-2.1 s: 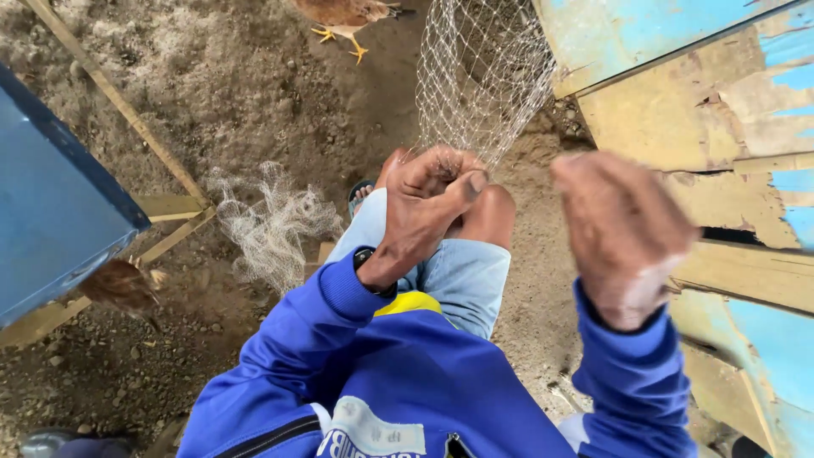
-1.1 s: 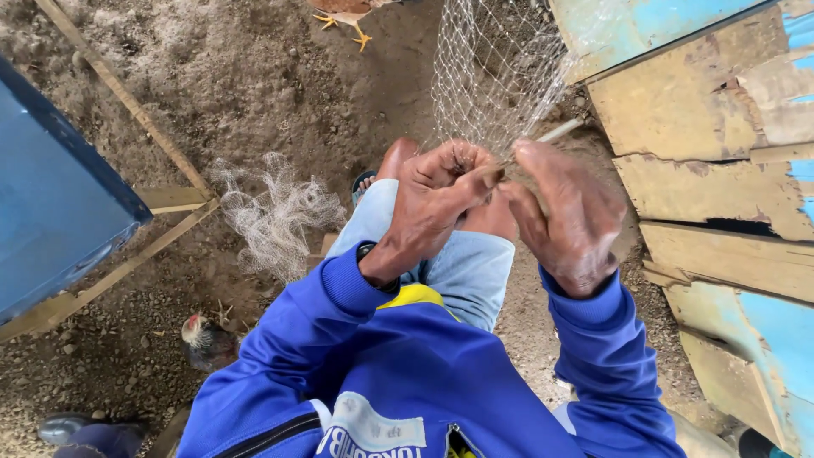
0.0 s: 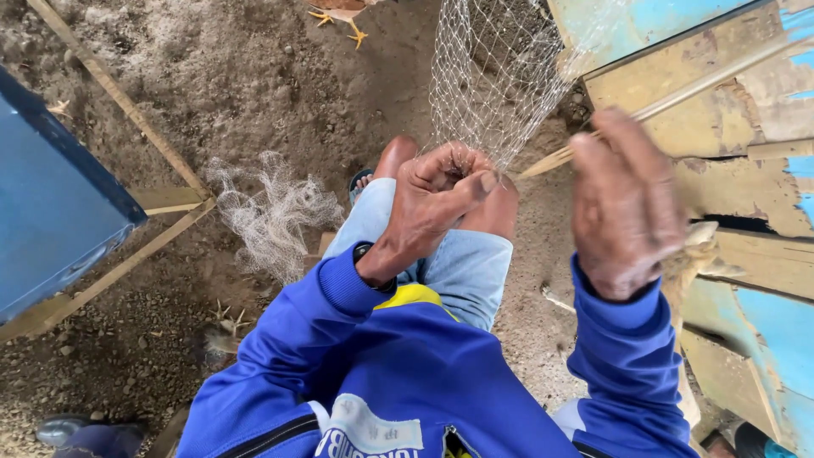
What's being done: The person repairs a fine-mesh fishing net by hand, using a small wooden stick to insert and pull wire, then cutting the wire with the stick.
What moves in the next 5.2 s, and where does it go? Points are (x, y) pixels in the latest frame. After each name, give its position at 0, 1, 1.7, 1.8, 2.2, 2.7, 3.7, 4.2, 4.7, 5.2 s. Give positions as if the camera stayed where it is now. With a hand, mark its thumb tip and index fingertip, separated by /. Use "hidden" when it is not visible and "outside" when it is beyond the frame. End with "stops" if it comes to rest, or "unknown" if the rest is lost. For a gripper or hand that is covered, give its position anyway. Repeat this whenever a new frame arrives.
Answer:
white fine-mesh fishing net: (496, 76) (495, 92) (496, 99) (498, 97) (506, 98) (495, 86) (510, 96) (499, 85) (507, 86) (506, 90)
small wooden netting stick: (655, 108) hidden (454, 370) (445, 372) (377, 374) (427, 308) (525, 179) (550, 228) (665, 92) (624, 112)
left hand: (488, 184)/(486, 179) (488, 191)/(490, 185) (488, 207)/(492, 190) (486, 206)/(485, 183) (501, 199)/(507, 192) (483, 196)/(481, 190) (505, 198)/(494, 203) (489, 182)/(488, 179) (494, 197)/(493, 196) (496, 197)/(493, 195)
right hand: (586, 134)/(579, 135) (483, 342)/(483, 332) (458, 352)/(457, 349) (449, 360)/(448, 356) (383, 364)/(377, 355) (686, 142)/(683, 137) (509, 200)/(514, 174) (516, 292)/(517, 283) (594, 113)/(592, 119) (554, 151)/(554, 149)

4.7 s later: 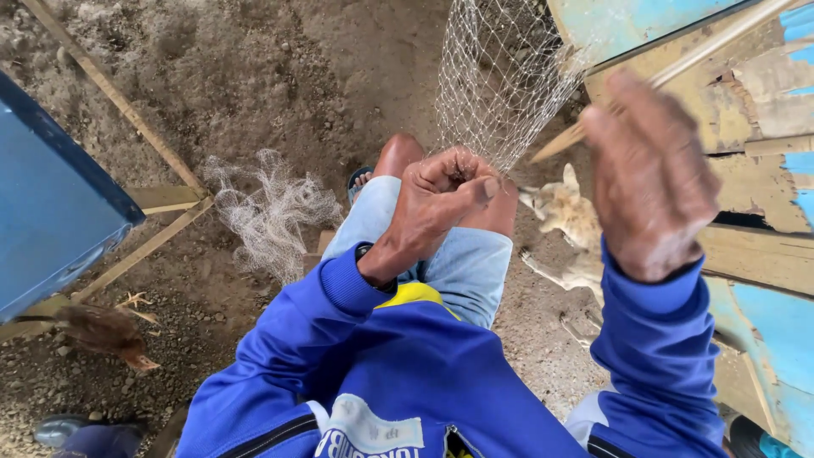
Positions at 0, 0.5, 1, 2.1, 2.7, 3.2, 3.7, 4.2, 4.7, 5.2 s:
small wooden netting stick: (661, 79) (620, 101) (599, 107) (584, 94) (571, 109) (546, 133) (505, 173) (505, 286) (654, 129) (537, 209)
right hand: (590, 102)/(587, 107) (550, 142)/(550, 139) (549, 142)/(549, 138) (520, 179)/(543, 138) (506, 201)/(535, 145) (528, 176)/(560, 147) (496, 202)/(486, 212) (464, 348)/(463, 348) (551, 171)/(556, 172) (535, 263)/(575, 241)

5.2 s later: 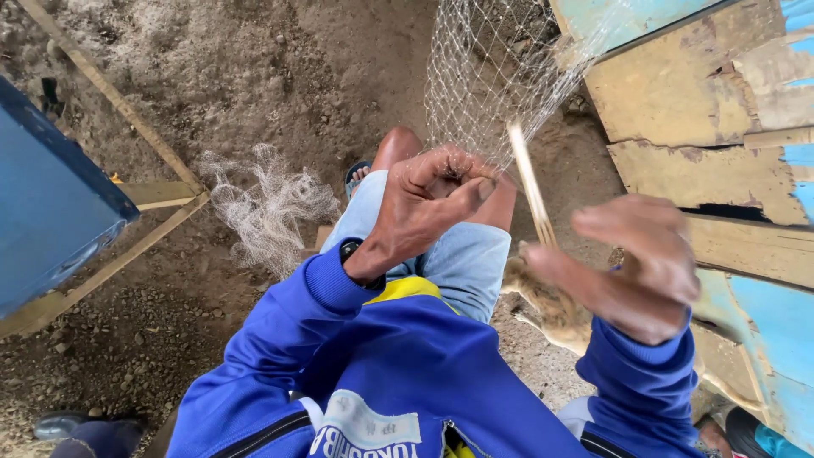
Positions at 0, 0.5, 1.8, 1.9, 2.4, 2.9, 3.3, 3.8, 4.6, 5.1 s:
white fine-mesh fishing net: (496, 76) (501, 79) (519, 97) (516, 97) (501, 80) (503, 79) (485, 77) (489, 71) (541, 59) (543, 109)
small wooden netting stick: (535, 204) hidden (483, 271) (482, 271) (492, 287) (488, 285) (512, 268) (518, 252) (526, 224) (538, 226)
left hand: (486, 192)/(488, 182) (487, 180)/(491, 182) (495, 192)/(504, 200) (489, 186)/(497, 199) (490, 188)/(495, 182) (492, 190)/(492, 192) (474, 169)/(478, 180) (479, 165)/(481, 174) (486, 156)/(488, 153) (496, 148)/(499, 147)
right hand: (533, 259)/(575, 237) (556, 298)/(532, 279) (484, 279)/(462, 274) (488, 278)/(465, 273) (511, 270)/(485, 260) (507, 269)/(483, 261) (526, 251)/(500, 252) (535, 222)/(506, 227) (519, 199)/(522, 199) (531, 196)/(532, 195)

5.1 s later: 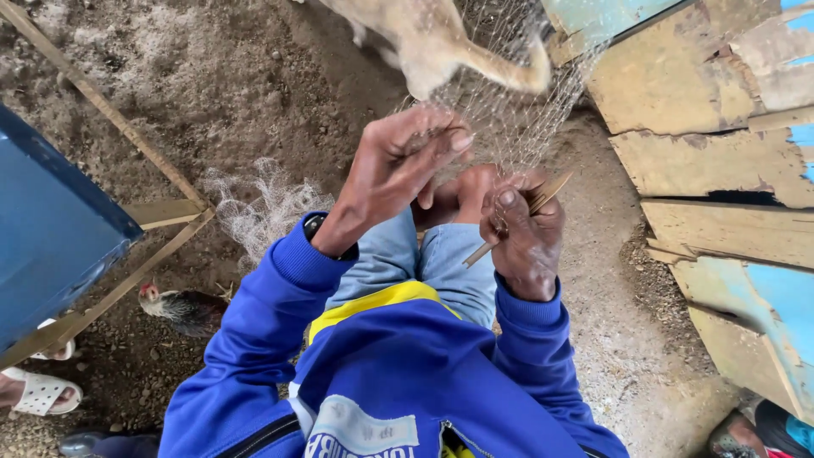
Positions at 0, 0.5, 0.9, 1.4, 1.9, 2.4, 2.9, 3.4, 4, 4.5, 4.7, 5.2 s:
white fine-mesh fishing net: (509, 102) (553, 114) (524, 71) (528, 50) (513, 48) (485, 69) (462, 61) (459, 58) (447, 51) (445, 54) (451, 58) (467, 62)
small wooden netting stick: (518, 219) (522, 222) (516, 223) (536, 233) (527, 235) (531, 217) (529, 215) hidden hidden (510, 169) (514, 166) (427, 240)
left hand: (461, 143)/(464, 142) (436, 116)/(442, 101) (501, 155)/(514, 148) (523, 112)/(544, 71) (519, 101)/(544, 77) (455, 112)/(467, 131) (448, 127)/(467, 132) (459, 129)/(476, 133) (454, 138)/(468, 137) (455, 146)/(467, 132) (453, 142)/(471, 135) (477, 158)/(487, 154)
right hand: (509, 190)/(510, 189) (510, 197)/(515, 188) (495, 192)/(505, 192) (518, 203)/(527, 200) (509, 205)/(521, 204) (504, 190)/(520, 187) (518, 191)/(526, 179) (418, 294)/(404, 270) (508, 215)/(508, 202) (526, 169)/(515, 158) (516, 163)/(514, 147) (381, 304)/(378, 291)

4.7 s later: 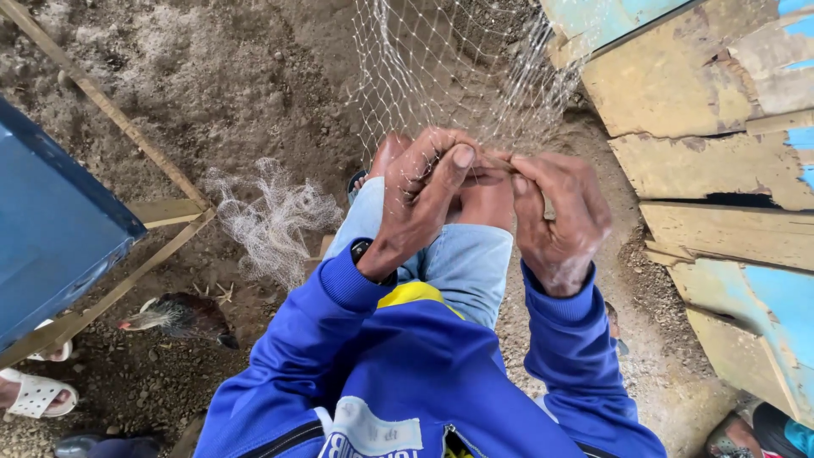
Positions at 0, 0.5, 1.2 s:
white fine-mesh fishing net: (460, 71) (477, 75) (483, 83)
small wooden netting stick: (521, 176) (437, 250) (453, 308)
left hand: (463, 153)/(479, 145) (487, 169)/(496, 164) (489, 174)/(497, 178)
right hand: (523, 172)/(521, 157) (393, 313)/(390, 301) (431, 342)/(435, 327)

